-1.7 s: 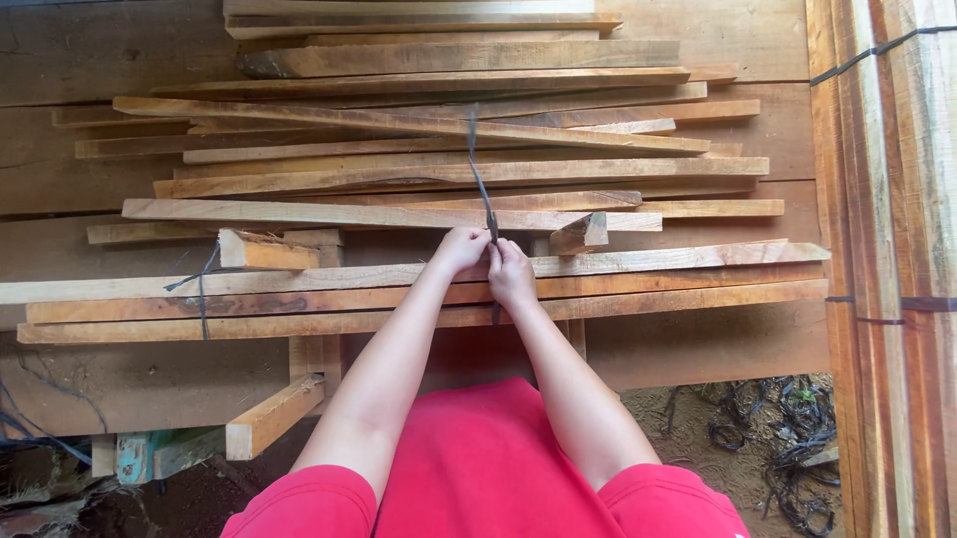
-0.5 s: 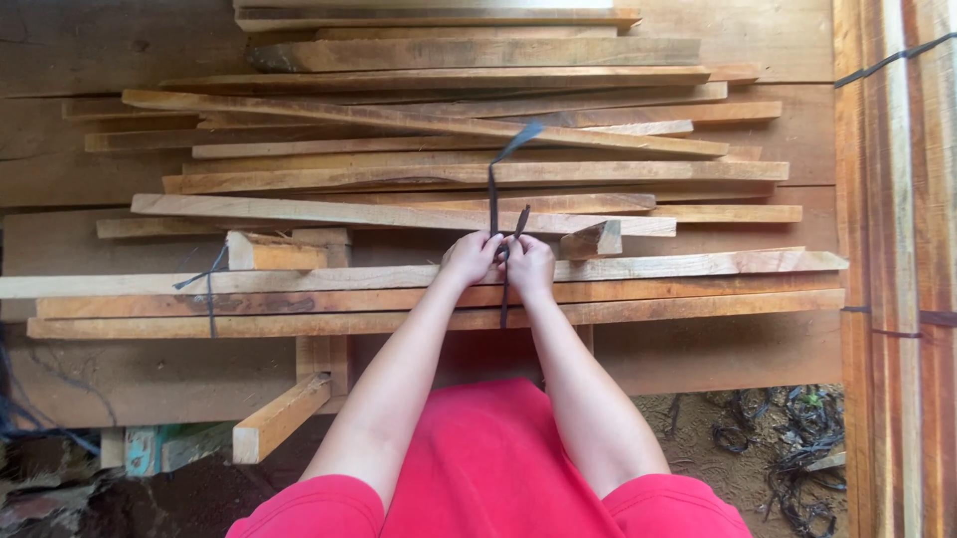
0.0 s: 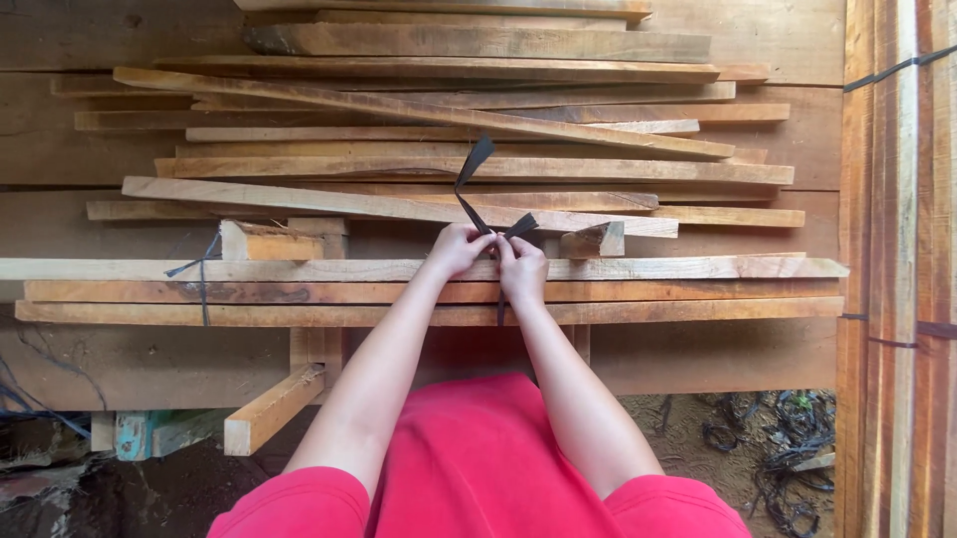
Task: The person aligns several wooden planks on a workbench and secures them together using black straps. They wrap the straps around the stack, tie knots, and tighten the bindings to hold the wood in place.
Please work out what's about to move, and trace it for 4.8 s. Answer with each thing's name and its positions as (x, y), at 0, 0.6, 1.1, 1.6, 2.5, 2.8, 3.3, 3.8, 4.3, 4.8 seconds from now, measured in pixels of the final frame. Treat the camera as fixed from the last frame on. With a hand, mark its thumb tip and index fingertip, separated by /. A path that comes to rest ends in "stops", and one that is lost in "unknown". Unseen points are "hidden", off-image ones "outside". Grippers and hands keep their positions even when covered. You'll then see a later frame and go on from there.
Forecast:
black tying strap: (498, 239) (495, 241) (496, 236) (496, 246) (497, 253) (495, 254) (500, 238) (493, 249) (497, 272) (497, 270)
left hand: (494, 238)/(494, 243) (493, 240)/(492, 245) (493, 239)/(495, 237) (495, 243)/(492, 246) (499, 248)/(500, 247) (501, 248)/(497, 247) (497, 234)/(498, 253) (503, 219)/(504, 237) (497, 220)/(501, 237) (507, 250)/(507, 259)
right hand: (500, 239)/(496, 237) (493, 248)/(509, 244) (492, 251)/(501, 237) (486, 258)/(500, 258) (504, 259)/(502, 255) (498, 263)/(509, 244) (507, 243)/(505, 240) (497, 256)/(496, 268) (490, 291)/(492, 296) (492, 284)/(495, 290)

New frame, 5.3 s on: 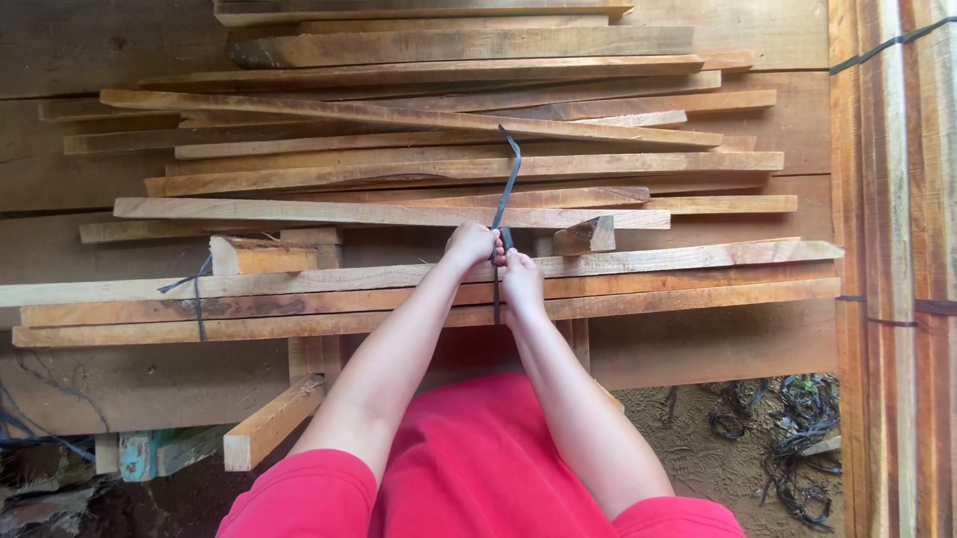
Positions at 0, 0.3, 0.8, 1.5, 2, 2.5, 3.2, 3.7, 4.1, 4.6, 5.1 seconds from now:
black tying strap: (501, 247) (491, 255) (497, 243) (486, 241) (487, 258) (491, 270) (493, 269) (487, 250) stops
left hand: (500, 240)/(503, 248) (494, 244)/(497, 245) (489, 231)/(496, 238) (491, 251)/(493, 252) (506, 254)/(502, 255) (504, 264)/(494, 257) (498, 256)/(492, 255) (490, 247)/(488, 252) (485, 242)/(484, 250) (487, 234)/(488, 240) (469, 249)/(476, 250)
right hand: (512, 251)/(497, 258) (494, 263)/(489, 277) (508, 240)/(491, 249) (487, 246)/(482, 266) (478, 271)/(476, 282) (497, 298)/(487, 265) (482, 280)/(481, 290) (487, 250)/(486, 267) (488, 245)/(486, 247) (481, 251)/(480, 246) (481, 252)/(480, 252)

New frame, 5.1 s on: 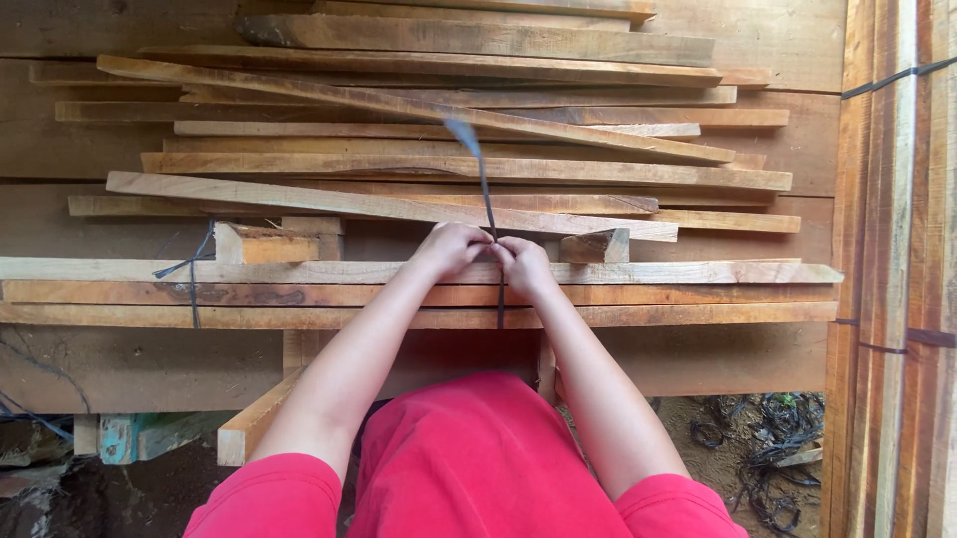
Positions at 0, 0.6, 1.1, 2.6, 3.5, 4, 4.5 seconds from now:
left hand: (479, 246)/(486, 248) (500, 260)/(505, 248) (500, 255)/(503, 245) (503, 253)/(500, 247) (494, 257)/(494, 247) (509, 236)/(500, 246) (506, 236)/(501, 249)
right hand: (491, 250)/(490, 250) (497, 247)/(495, 252) (499, 247)/(498, 245) (508, 258)/(505, 264) (509, 256)/(507, 262) (496, 255)/(502, 266) (510, 256)/(514, 253)

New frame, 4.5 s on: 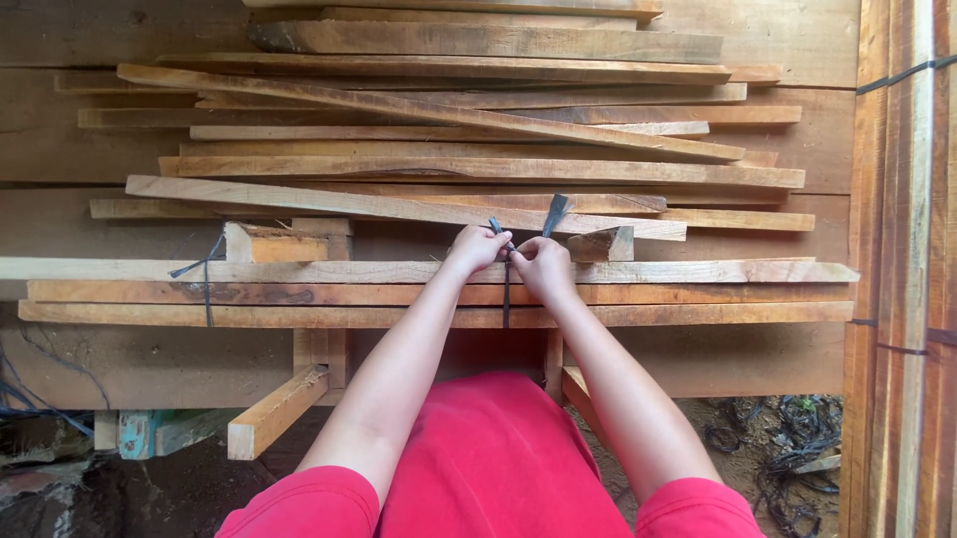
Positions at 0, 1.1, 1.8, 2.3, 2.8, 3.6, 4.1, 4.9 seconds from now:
black tying strap: (508, 251) (503, 264) (501, 268) (506, 265) (508, 264) (504, 269) (506, 306) (505, 299)
left hand: (510, 239)/(506, 252) (506, 224)/(501, 243) (506, 220)/(507, 233) (512, 219)/(513, 235) (508, 227)/(509, 236) (506, 220)/(506, 235) (415, 249)/(402, 265) (432, 275)/(404, 280)
right hand: (514, 258)/(519, 255) (490, 277)/(507, 295) (499, 284)/(502, 279) (515, 265)/(502, 272) (509, 272)/(497, 290) (510, 278)/(500, 291) (464, 272)/(488, 260) (442, 298)/(475, 282)

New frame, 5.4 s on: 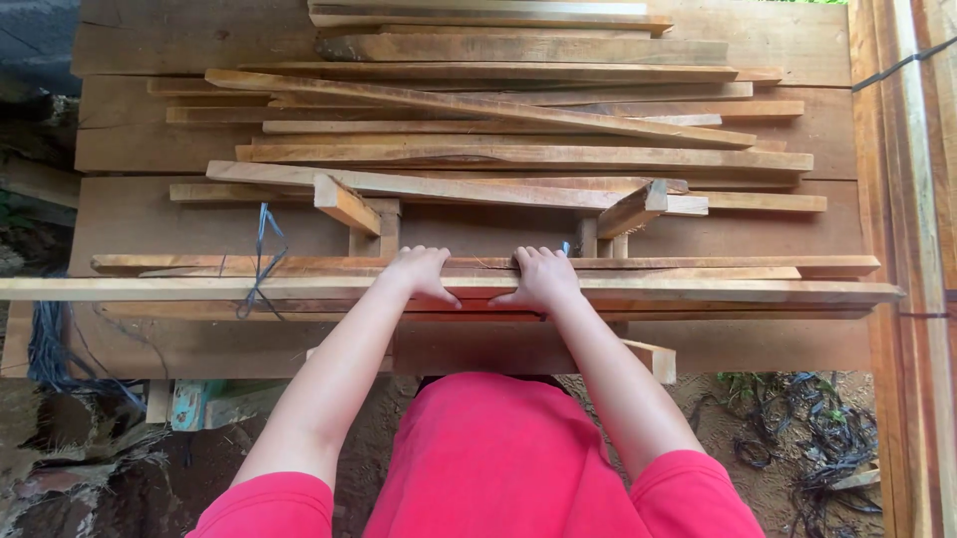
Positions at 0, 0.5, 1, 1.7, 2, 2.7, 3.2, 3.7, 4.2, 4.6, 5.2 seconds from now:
bundle of wooden planks: (476, 287) (475, 310) (478, 315) (458, 307) (474, 307) (478, 309) (470, 309) (479, 280) (476, 270) (476, 265) (480, 276)
black tying strap: (567, 250) (578, 286) (577, 287) (579, 287) (584, 291) (583, 292) (574, 301) (550, 277) (551, 249) (549, 234) (542, 264)
left hand: (456, 305)/(444, 265) (444, 324)/(444, 284) (454, 330)/(449, 285) (420, 340)/(434, 348) (411, 299)/(431, 303) (415, 307)/(434, 310) (384, 312)/(418, 320) (418, 270)/(425, 296) (405, 260)/(417, 282) (396, 255)/(415, 275) (367, 275)/(396, 287)
right hand: (496, 303)/(520, 263) (509, 331)/(520, 290) (505, 325)/(516, 294) (506, 329)/(514, 281) (506, 330)/(515, 282) (507, 332)/(515, 284) (494, 337)/(497, 284) (485, 275)/(498, 258) (484, 284)/(478, 224) (486, 306)/(477, 233) (506, 249)/(525, 264)

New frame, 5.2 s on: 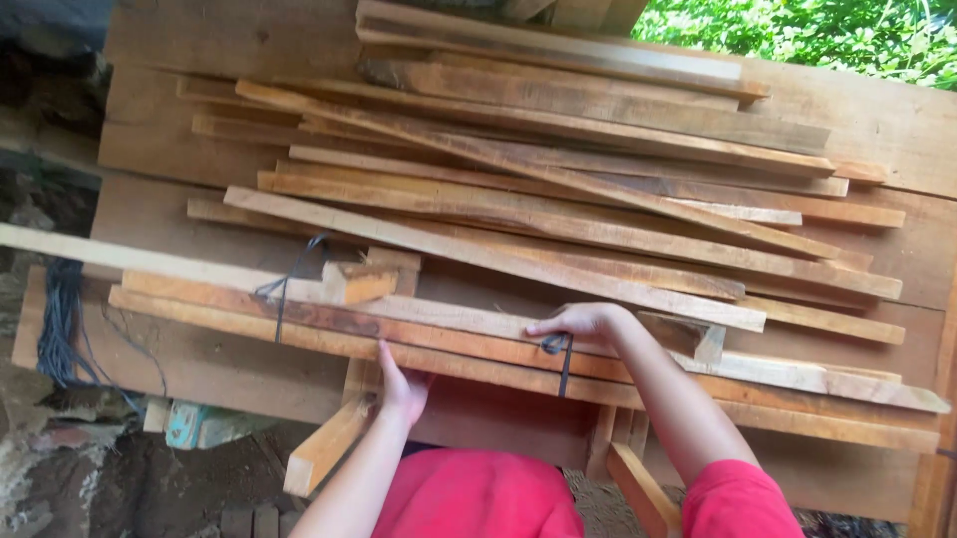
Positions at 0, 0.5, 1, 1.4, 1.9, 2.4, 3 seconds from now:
bundle of wooden planks: (493, 348) (502, 366) outside outside outside outside outside
black tying strap: (562, 348) (586, 370) outside outside outside outside outside
left hand: (373, 335)/(405, 337) (368, 348)/(395, 334) outside/(545, 506) outside outside outside outside
right hand: (524, 332)/(544, 341) (542, 365)/(566, 369) outside outside outside outside outside

